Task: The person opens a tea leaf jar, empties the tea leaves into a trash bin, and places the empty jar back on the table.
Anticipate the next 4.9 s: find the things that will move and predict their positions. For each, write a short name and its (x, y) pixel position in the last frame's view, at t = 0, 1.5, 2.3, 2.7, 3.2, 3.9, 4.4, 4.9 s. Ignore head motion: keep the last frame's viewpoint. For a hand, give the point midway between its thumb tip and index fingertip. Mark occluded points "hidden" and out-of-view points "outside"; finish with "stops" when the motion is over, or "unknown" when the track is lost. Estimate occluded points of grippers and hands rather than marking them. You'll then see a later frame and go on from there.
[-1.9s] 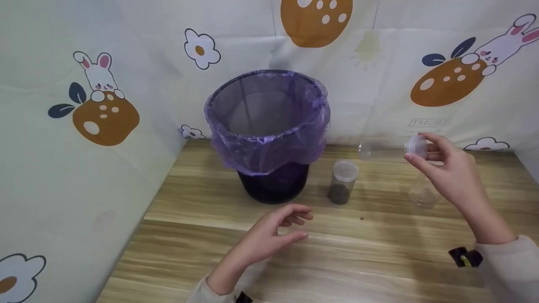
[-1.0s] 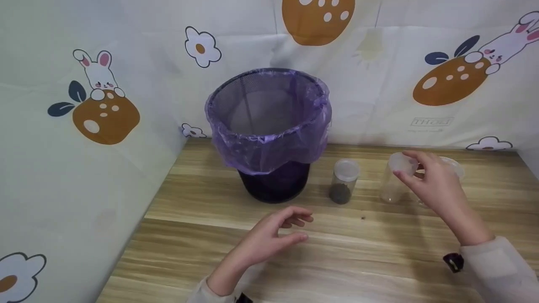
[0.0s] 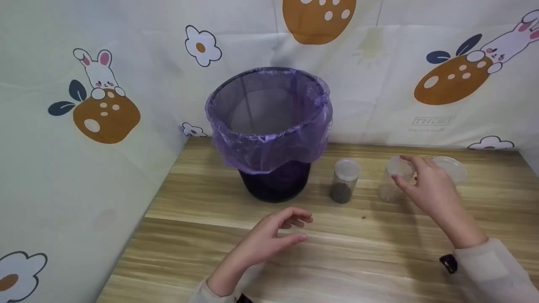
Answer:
clear plastic tea leaf jar: (344, 182) (342, 185) (343, 193) (341, 196) (332, 199) (327, 205) (325, 204) (319, 205)
translucent tea jar lid: (347, 168) (349, 170) (356, 182) (357, 184) (357, 187) (357, 200) (355, 199) (347, 197)
left hand: (307, 227) (301, 226) (305, 219) (307, 212) (305, 206) (306, 207) (302, 201) (296, 202)
right hand: (395, 168) (340, 169) (347, 181) (345, 184) (347, 188) (347, 194) (347, 194) (342, 196)

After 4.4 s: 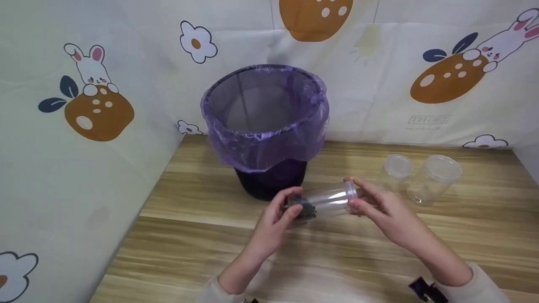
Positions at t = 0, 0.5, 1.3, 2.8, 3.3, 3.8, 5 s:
clear plastic tea leaf jar: (321, 202) (315, 203) (311, 206) (311, 208) (309, 207) (305, 207) (302, 205)
translucent tea jar lid: (351, 197) (344, 196) (341, 200) (340, 204) (339, 201) (344, 193) (340, 186)
left hand: (299, 200) (292, 200) (290, 204) (288, 204) (287, 204) (282, 203) (278, 203)
right hand: (343, 192) (338, 194) (334, 199) (334, 204) (333, 201) (338, 194) (330, 188)

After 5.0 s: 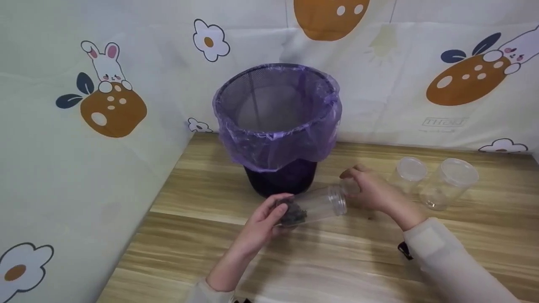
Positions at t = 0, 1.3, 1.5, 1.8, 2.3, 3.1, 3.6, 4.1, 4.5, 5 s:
clear plastic tea leaf jar: (312, 206) (310, 206) (310, 206) (309, 206) (305, 205) (253, 150) (217, 107) (219, 107) (223, 102) (225, 87)
left hand: (287, 204) (285, 204) (285, 204) (284, 204) (280, 204) (225, 154) (187, 114) (193, 108) (195, 100) (199, 82)
right hand: (341, 189) (351, 161) (354, 140) (352, 111) (320, 99) (318, 105) stops

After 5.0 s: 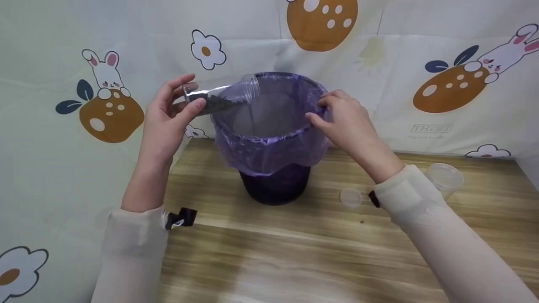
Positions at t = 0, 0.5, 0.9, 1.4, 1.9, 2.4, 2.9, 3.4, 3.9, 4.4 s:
clear plastic tea leaf jar: (221, 94) (230, 94) (234, 95) (236, 95) (239, 96) (240, 98) (245, 98) (246, 101) (248, 104) (248, 106)
left hand: (197, 89) (209, 84) (214, 86) (216, 85) (221, 85) (224, 87) (229, 87) (230, 89) (233, 91) (236, 92)

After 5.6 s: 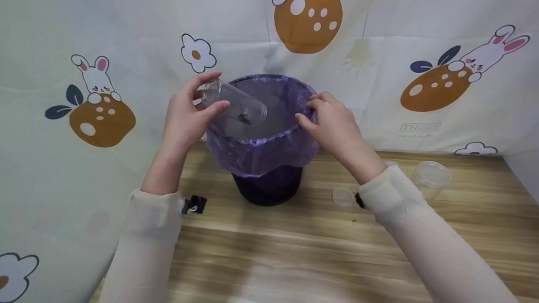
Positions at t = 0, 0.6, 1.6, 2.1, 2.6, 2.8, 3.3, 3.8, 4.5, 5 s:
clear plastic tea leaf jar: (234, 103) (225, 96) (223, 99) (231, 102) (239, 114) (244, 119) (264, 138) (288, 157) (296, 170) (303, 185)
translucent tea jar lid: (343, 197) (343, 197) (341, 197) (338, 192) (338, 169) (338, 165) (331, 158) (328, 157) (332, 172) (337, 188)
left hand: (222, 89) (218, 88) (196, 93) (198, 103) (206, 115) (211, 120) (231, 138) (255, 154) (267, 167) (274, 184)
right hand: (299, 114) (299, 113) (333, 193) (332, 188) (336, 172) (335, 167) (328, 160) (326, 161) (327, 174) (331, 185)

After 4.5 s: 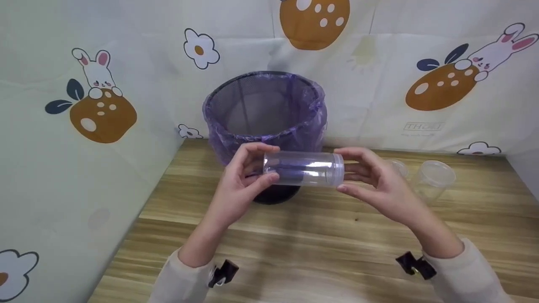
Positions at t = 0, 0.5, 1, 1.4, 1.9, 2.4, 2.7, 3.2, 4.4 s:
clear plastic tea leaf jar: (302, 168) (308, 184) (310, 191) (308, 188) (307, 190) (307, 192) (309, 194) (311, 193) hidden
translucent tea jar lid: (338, 170) (343, 187) (345, 194) (346, 192) (342, 192) (343, 193) (345, 196) (346, 194) hidden
left hand: (271, 165) (279, 182) (279, 191) (275, 185) (277, 187) (276, 194) (277, 196) (279, 197) unknown
right hand: (332, 172) (337, 184) (338, 190) (340, 193) (338, 193) stops

